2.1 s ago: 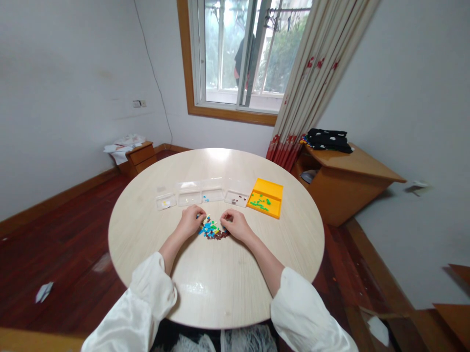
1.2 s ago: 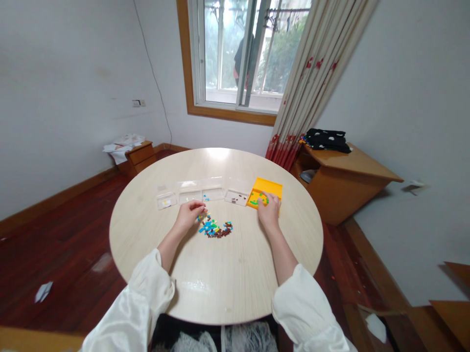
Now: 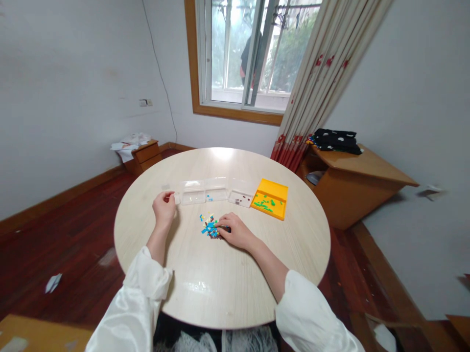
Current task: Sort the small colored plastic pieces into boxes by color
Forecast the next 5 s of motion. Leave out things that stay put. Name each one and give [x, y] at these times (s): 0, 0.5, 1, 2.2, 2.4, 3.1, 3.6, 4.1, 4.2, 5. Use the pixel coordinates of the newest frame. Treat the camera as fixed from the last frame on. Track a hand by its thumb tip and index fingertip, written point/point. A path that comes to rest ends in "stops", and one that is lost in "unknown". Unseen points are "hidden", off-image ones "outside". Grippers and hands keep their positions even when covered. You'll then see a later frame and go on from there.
small green plastic piece: hidden [219, 223] [220, 222] [272, 199] [264, 199] hidden hidden hidden hidden hidden
small pale yellow plastic piece: hidden hidden hidden [208, 214] [210, 214] [206, 209] [166, 200] hidden hidden hidden
small cream plastic piece: hidden hidden hidden hidden hidden hidden hidden hidden [212, 215] [221, 208]
left hand: [173, 196]/[175, 193] [170, 209]/[168, 208] [180, 203]/[183, 204] [206, 214]/[210, 215] [207, 214]/[211, 215] [203, 210]/[206, 212] [163, 200]/[165, 200] [185, 204]/[186, 203] [195, 209]/[196, 207] [214, 217]/[216, 218]
right hand: [218, 230]/[213, 229] [219, 225]/[217, 227] [221, 225]/[219, 227] [272, 200]/[271, 194] [265, 202]/[262, 196] [249, 206]/[243, 202] [224, 216]/[219, 216] [213, 216]/[207, 219] [214, 216]/[209, 218] [221, 211]/[218, 210]

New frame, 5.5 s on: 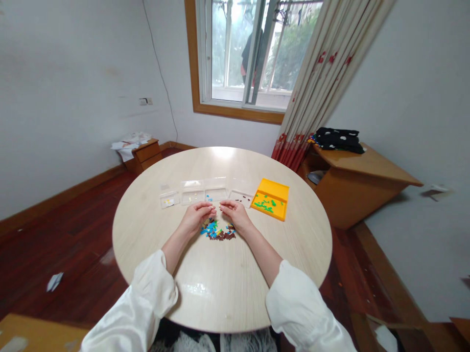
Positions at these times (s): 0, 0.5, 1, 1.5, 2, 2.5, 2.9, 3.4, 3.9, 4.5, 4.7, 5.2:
small pale yellow plastic piece: [213, 207] [214, 211] [211, 210] [168, 198] hidden hidden hidden hidden hidden hidden hidden hidden
small cream plastic piece: [221, 205] [218, 208] [215, 210] [217, 209] [219, 208] [216, 209] [214, 211] [194, 190] [195, 186] hidden hidden hidden
left hand: [213, 208]/[212, 206] [215, 210]/[214, 213] [213, 210]/[210, 214] [168, 197]/[168, 198] [184, 199]/[186, 198] [208, 207]/[216, 209] [210, 208]/[215, 210] [195, 191]/[195, 188] [194, 189]/[196, 186] [212, 205]/[211, 204] [221, 209]/[217, 207] [211, 196]/[210, 196]
right hand: [219, 208]/[220, 205] [216, 211]/[217, 208] [215, 212]/[214, 211] [217, 212]/[215, 210] [218, 209]/[217, 208] [216, 211]/[217, 209] [217, 211]/[214, 210] [217, 217]/[211, 218] [213, 220]/[206, 222] [218, 210]/[215, 209] [218, 208]/[218, 207] [221, 212]/[216, 209]

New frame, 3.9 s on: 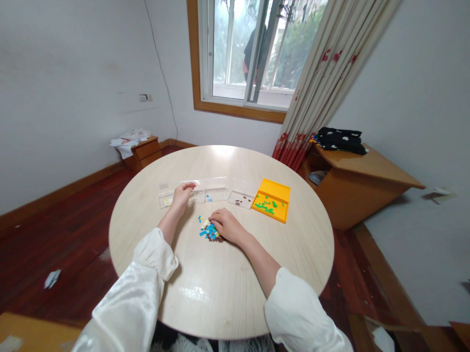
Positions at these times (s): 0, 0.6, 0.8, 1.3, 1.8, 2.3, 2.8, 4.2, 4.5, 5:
small blue plastic piece: hidden hidden hidden hidden [199, 220] [199, 220] [200, 219] [190, 196] [188, 197] [207, 210]
left hand: [193, 189]/[196, 186] [212, 206]/[211, 205] [220, 211]/[217, 209] [211, 197]/[210, 196] [206, 195]/[209, 195] [199, 220]/[202, 218] [198, 216]/[200, 218] [188, 197]/[189, 195] [189, 195]/[186, 199] [210, 210]/[200, 218]
right hand: [212, 222]/[206, 223] [217, 212]/[214, 210] [218, 210]/[218, 209] [221, 213]/[215, 210] [219, 217]/[213, 218] [215, 219]/[210, 220] [215, 219]/[211, 220] [215, 218]/[210, 219] [215, 218]/[210, 220] [209, 213]/[205, 209]

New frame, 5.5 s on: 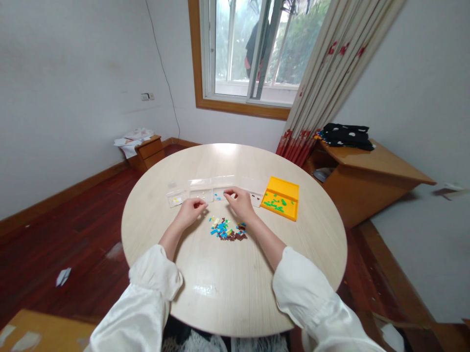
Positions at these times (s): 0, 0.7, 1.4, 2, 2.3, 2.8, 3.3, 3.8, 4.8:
small cream plastic piece: hidden [204, 212] [198, 200] [201, 199] [200, 199] [197, 198] [193, 197] [190, 195] [195, 195]
left hand: [209, 206]/[207, 209] [206, 215]/[206, 216] [202, 196]/[194, 206] [202, 198]/[201, 200] [202, 198]/[200, 198] [198, 195]/[195, 198] [193, 193]/[190, 198] [192, 192]/[188, 199] [196, 192]/[196, 193]
right hand: [225, 195]/[222, 194] [214, 216]/[209, 218] [215, 217]/[211, 220] [215, 217]/[211, 220] [216, 217]/[212, 220] [216, 215]/[210, 216] stops

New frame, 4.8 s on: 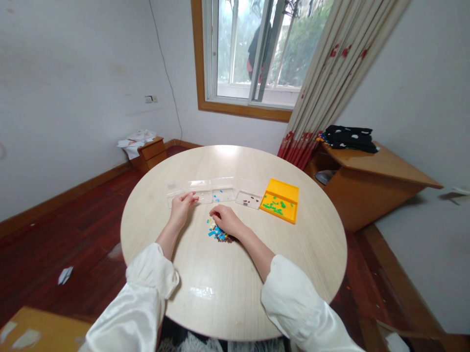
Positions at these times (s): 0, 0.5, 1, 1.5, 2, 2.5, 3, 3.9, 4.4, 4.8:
small cream plastic piece: [211, 214] [211, 205] [212, 205] [205, 200] [201, 197] hidden hidden hidden hidden hidden
small pale yellow plastic piece: hidden hidden hidden hidden [211, 219] [212, 214] [214, 209] [201, 199] [172, 197] hidden
left hand: [195, 193]/[195, 194] [216, 214]/[214, 209] [213, 210]/[212, 208] [208, 201]/[206, 201] [204, 199]/[202, 198] [195, 199]/[198, 195] [214, 212]/[215, 211] [199, 201]/[204, 200] [170, 199]/[174, 196] [172, 200]/[173, 194]
right hand: [215, 216]/[209, 216] [212, 208]/[213, 206] [212, 206]/[213, 205] [212, 221]/[208, 220] [213, 220]/[209, 222] [213, 215]/[209, 217] [213, 211]/[214, 211] [216, 215]/[214, 214] [215, 222]/[212, 222] [217, 221]/[214, 222]

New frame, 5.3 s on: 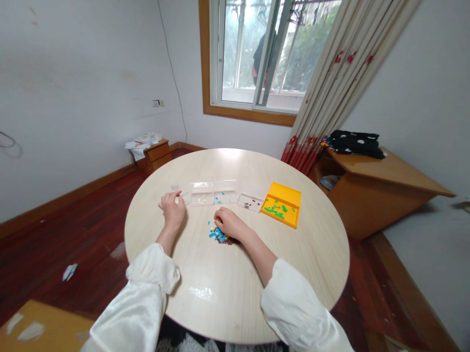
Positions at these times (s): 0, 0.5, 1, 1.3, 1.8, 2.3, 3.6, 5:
small white plastic piece: hidden [215, 217] [215, 209] [215, 209] [214, 210] [202, 204] hidden hidden
left hand: [179, 197]/[182, 193] [199, 201]/[201, 200] [214, 212]/[216, 212] [216, 214]/[217, 212] [212, 211]/[214, 211] [202, 205]/[202, 205] [212, 212]/[213, 214] [216, 218]/[216, 219]
right hand: [218, 221]/[215, 223] [216, 220]/[214, 220] [218, 213]/[215, 214] [217, 212]/[215, 211] [219, 214]/[216, 213] [220, 221]/[216, 220] stops

